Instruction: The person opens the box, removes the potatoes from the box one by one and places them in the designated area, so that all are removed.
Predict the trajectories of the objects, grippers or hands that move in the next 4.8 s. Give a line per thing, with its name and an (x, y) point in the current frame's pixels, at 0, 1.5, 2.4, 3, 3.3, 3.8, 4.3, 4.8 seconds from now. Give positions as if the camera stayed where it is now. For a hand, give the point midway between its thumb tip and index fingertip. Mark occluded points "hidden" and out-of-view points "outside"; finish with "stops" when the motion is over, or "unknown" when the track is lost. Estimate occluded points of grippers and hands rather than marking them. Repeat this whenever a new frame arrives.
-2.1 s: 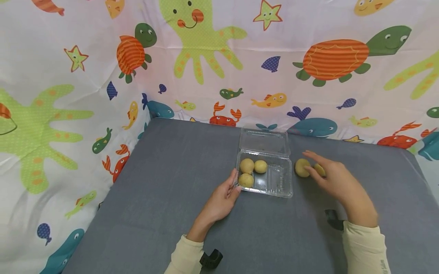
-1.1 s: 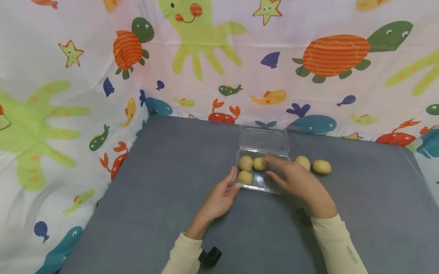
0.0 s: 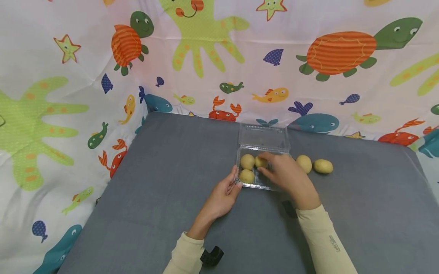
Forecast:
small yellow potato: (261, 162) (264, 164) (274, 158) (298, 152) (306, 152) (321, 155) (334, 156) (343, 163)
right hand: (260, 163) (264, 165) (276, 159) (299, 153) (307, 152) (322, 154) (335, 157) (342, 164)

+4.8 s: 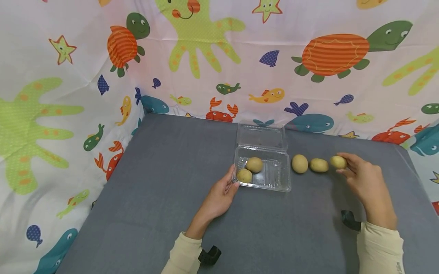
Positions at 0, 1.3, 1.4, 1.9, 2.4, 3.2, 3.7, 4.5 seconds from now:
small yellow potato: (338, 162) (339, 170) (339, 169) (336, 170) (338, 170) (341, 174) stops
right hand: (337, 163) (338, 171) (338, 171) (334, 172) (337, 172) (329, 165) (298, 162) (264, 167)

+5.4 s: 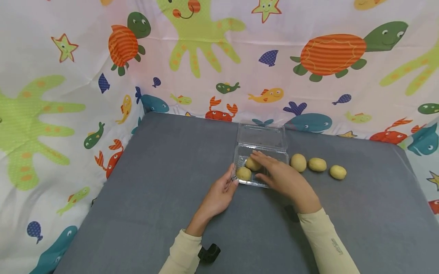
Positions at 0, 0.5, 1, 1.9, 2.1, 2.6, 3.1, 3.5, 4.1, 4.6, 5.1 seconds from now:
yellow-brown potato: (253, 164) (253, 163) (253, 163) (257, 162) (262, 162) (271, 163) (281, 163) (292, 163) (304, 169) (307, 176) (306, 182)
right hand: (255, 166) (254, 164) (252, 164) (258, 163) (261, 164) (271, 164) (282, 163) (292, 164) (304, 171) (306, 177) (305, 182)

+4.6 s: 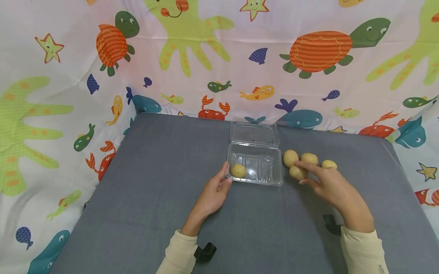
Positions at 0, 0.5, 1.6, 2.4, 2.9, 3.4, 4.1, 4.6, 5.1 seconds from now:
yellow-brown potato: (298, 172) (298, 177) (298, 177) (298, 181) stops
right hand: (298, 173) (297, 178) (298, 178) (299, 175) (291, 168) (267, 164) (245, 168) (241, 169) (238, 169)

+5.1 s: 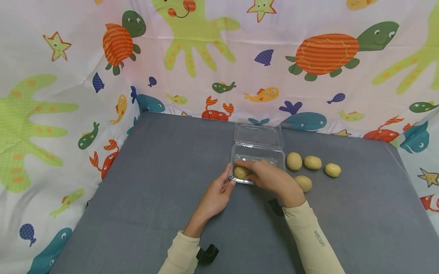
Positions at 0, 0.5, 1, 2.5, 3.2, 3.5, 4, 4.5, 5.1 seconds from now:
round yellow potato: (241, 172) (241, 172) (245, 170) (264, 167) (276, 165) (282, 166) (294, 166) (308, 169) (322, 174)
right hand: (242, 171) (241, 172) (245, 170) (265, 166) (277, 164) (283, 165) (296, 166) (307, 168) (322, 174)

